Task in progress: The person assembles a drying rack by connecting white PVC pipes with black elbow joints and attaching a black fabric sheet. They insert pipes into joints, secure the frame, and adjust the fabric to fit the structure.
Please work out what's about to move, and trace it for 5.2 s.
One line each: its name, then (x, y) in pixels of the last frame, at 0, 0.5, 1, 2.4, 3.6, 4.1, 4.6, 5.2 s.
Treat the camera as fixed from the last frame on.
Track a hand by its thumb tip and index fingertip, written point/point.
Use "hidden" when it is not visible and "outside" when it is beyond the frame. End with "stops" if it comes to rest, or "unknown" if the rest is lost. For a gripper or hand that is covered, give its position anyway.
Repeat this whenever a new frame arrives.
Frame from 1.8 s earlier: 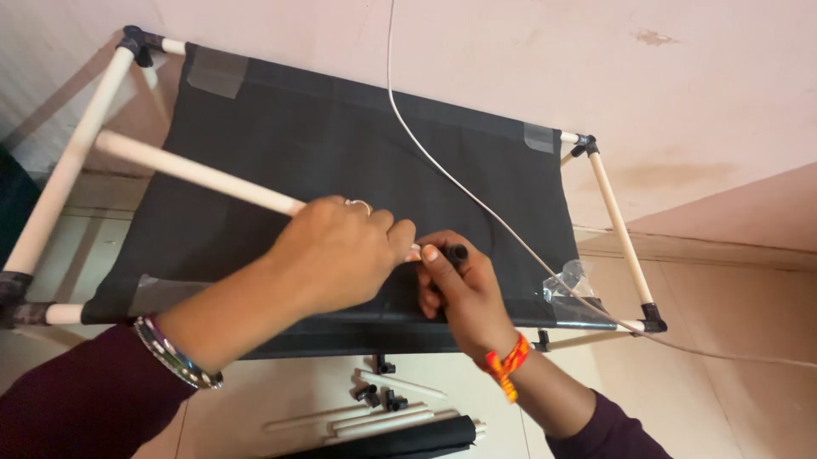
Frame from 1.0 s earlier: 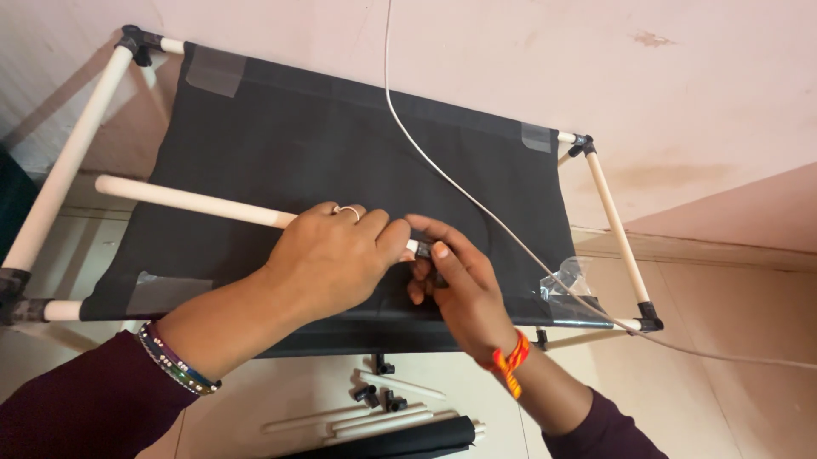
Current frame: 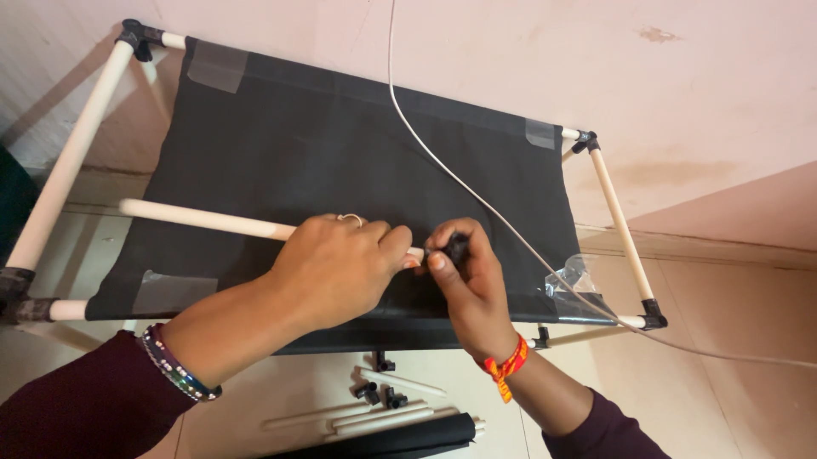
short white pipe: (271, 231) (256, 206) (274, 199) (293, 212) (406, 356) (367, 404) (358, 400) (360, 401)
black plastic pipe connector: (452, 251) (441, 248) (446, 263) (462, 257) (397, 381) (372, 382) (371, 385) (369, 391)
left hand: (403, 260)/(378, 258) (405, 249)/(391, 242) (399, 248)/(402, 238) (399, 256)/(403, 239) (389, 204)/(366, 164) (399, 261)/(394, 200) (397, 263)/(394, 207) (404, 271)/(391, 249)
right hand: (432, 257)/(437, 245) (444, 224)/(418, 239) (479, 229)/(434, 215) (461, 249)/(456, 243) (386, 388)/(387, 382) (384, 421)/(380, 396) (380, 430)/(369, 392) (460, 387)/(471, 387)

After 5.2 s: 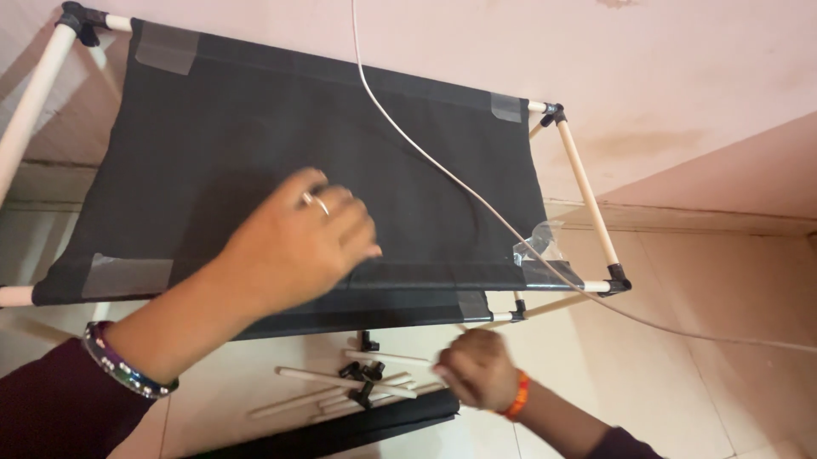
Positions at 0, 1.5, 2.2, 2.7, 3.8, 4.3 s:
black fabric shelf with two rods: (325, 168) (282, 205) (288, 191) (266, 199) (205, 221) (265, 208)
white pipe side frame with black joints: (587, 198) (590, 203) (592, 202) (577, 212) stops
white pipe side frame with black joints: (19, 134) (19, 134) (19, 134) (19, 134) outside outside
left hand: (371, 253)/(356, 232) (548, 347)/(531, 340) (484, 309)/(520, 280) (238, 288)/(184, 220) outside outside
right hand: (438, 368)/(449, 368) (615, 257)/(605, 251) (617, 241)/(603, 241) (400, 310)/(407, 257) outside (58, 320)/(105, 304)

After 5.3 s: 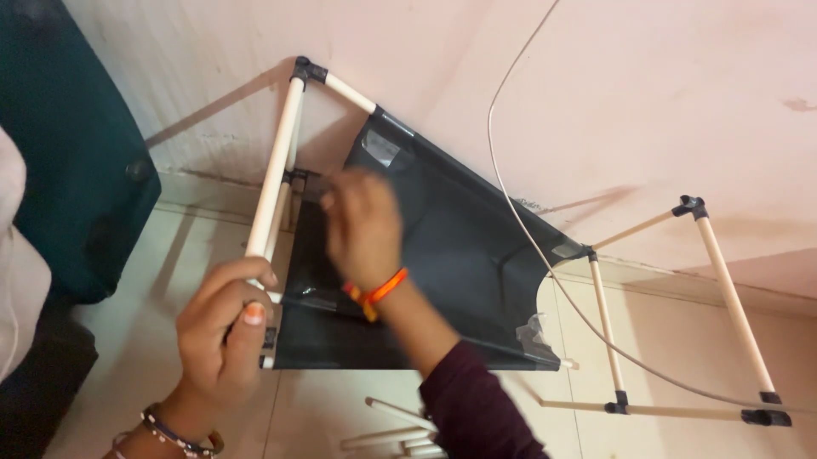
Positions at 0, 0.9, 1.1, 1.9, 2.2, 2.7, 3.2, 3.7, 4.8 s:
black fabric shelf with two rods: (434, 249) (421, 247) (465, 233) (425, 304) (414, 299) (415, 303) (423, 301) (420, 298) (414, 308)
white pipe side frame with black joints: (272, 191) (296, 209) (300, 206) (296, 222) (296, 244) stops
left hand: (256, 301)/(262, 314) (310, 336)/(307, 344) (309, 332)/(308, 337) (289, 327)/(288, 334) (410, 396)/(422, 389) (416, 314)/(409, 297) (340, 233)/(299, 207) (315, 232)/(292, 224) (395, 325)/(393, 318)
right hand: (332, 200)/(332, 181) (338, 87)/(336, 82) (346, 100)/(349, 105) (441, 336)/(428, 318) (514, 358)/(505, 346) (539, 338)/(541, 323) (539, 333)/(535, 328) (544, 329)/(542, 320) (484, 342)/(483, 330)

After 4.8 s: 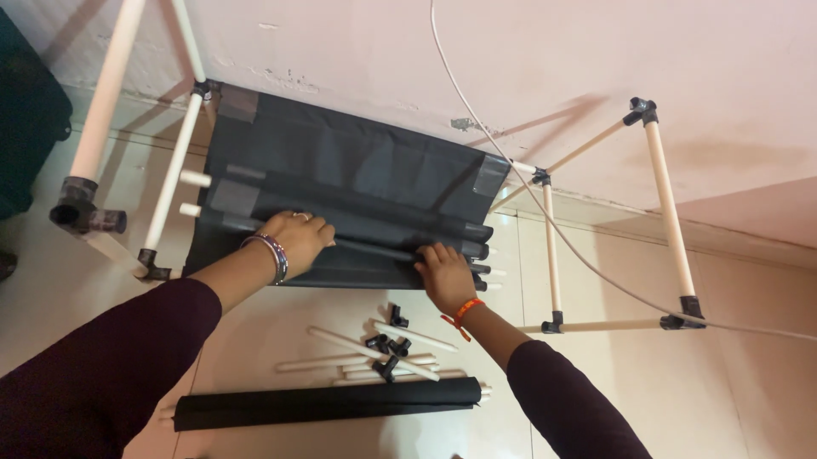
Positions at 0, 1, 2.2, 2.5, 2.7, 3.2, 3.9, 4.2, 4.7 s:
black fabric shelf with two rods: (345, 229) (343, 249) (341, 244) (339, 242) (339, 239) (332, 239) (337, 246) (334, 250) (327, 252)
left hand: (322, 245)/(321, 239) (349, 276)/(329, 254) (357, 277)/(346, 252) (360, 275)/(337, 264) (363, 276)/(350, 250) (367, 278)/(347, 256) (366, 282)/(358, 255) (363, 274)/(341, 257) (357, 279)/(339, 261)
right hand: (419, 266)/(420, 254) (396, 291)/(406, 265) (371, 276)/(390, 264) (369, 279)/(385, 256) (376, 272)/(390, 266) (368, 282)/(383, 267) (376, 273)/(387, 253) (370, 278)/(384, 253) (361, 283)/(380, 255)

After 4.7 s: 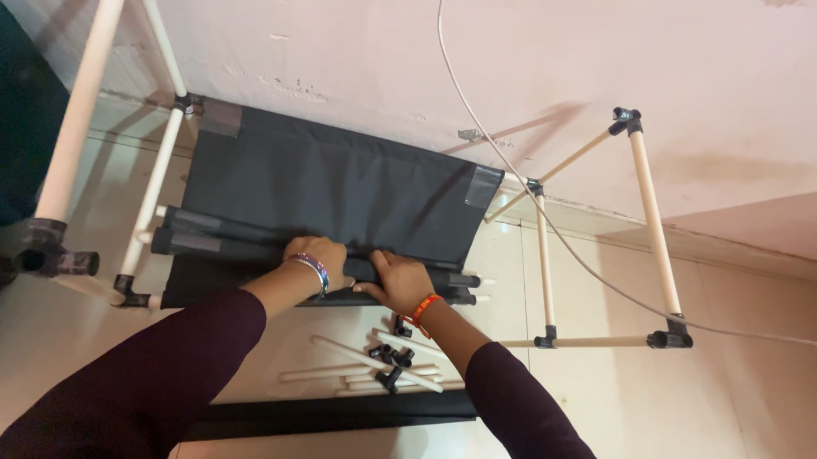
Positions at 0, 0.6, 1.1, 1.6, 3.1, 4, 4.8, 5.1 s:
black fabric shelf with two rods: (319, 258) (322, 260) (325, 264) (326, 269) (334, 392) stops
left hand: (349, 285)/(332, 266) (343, 276)/(339, 254) (350, 284)/(346, 257) (356, 295)/(353, 257) (304, 407)/(315, 381) (310, 413)/(325, 379) (309, 415)/(338, 370) (309, 414)/(339, 371)
right hand: (353, 289)/(373, 261) (368, 281)/(379, 258) (358, 291)/(381, 255) (364, 315)/(372, 257) (361, 410)/(352, 378) stops

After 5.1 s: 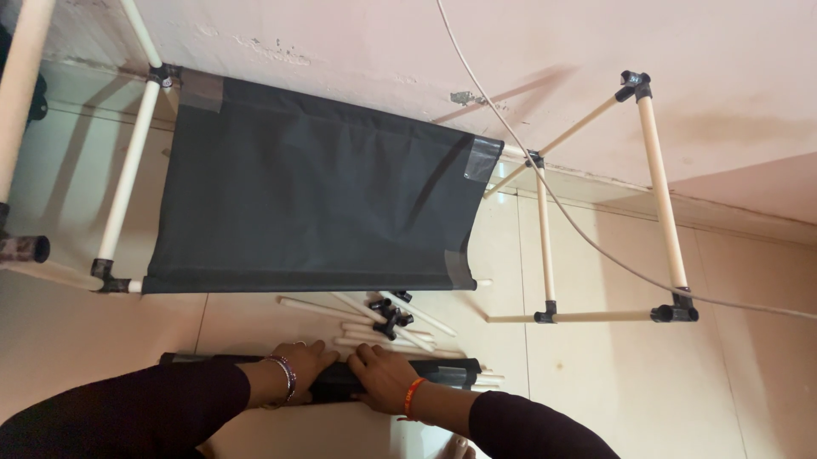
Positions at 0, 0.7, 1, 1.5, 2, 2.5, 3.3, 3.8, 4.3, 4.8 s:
white pipe side frame with black joints: (659, 200) (659, 200) (659, 200) (659, 200) (659, 200) (659, 200) (659, 200) (655, 207) (639, 206) (645, 196)
left hand: (305, 400)/(335, 357) (324, 398)/(327, 347) (319, 399)/(340, 349) (321, 402)/(348, 349) (363, 376)/(395, 339) (484, 337)/(501, 289) (566, 336)/(566, 296) (560, 326)/(565, 318) (559, 324)/(558, 304) (552, 318)/(550, 310)
right hand: (354, 399)/(353, 365) (357, 407)/(349, 348) (363, 403)/(350, 351) (371, 393)/(356, 341) (489, 270)/(529, 233) (508, 272)/(544, 238) (666, 338)/(739, 326) (614, 287)/(596, 316) (581, 305)/(570, 308) (573, 310)/(565, 331)

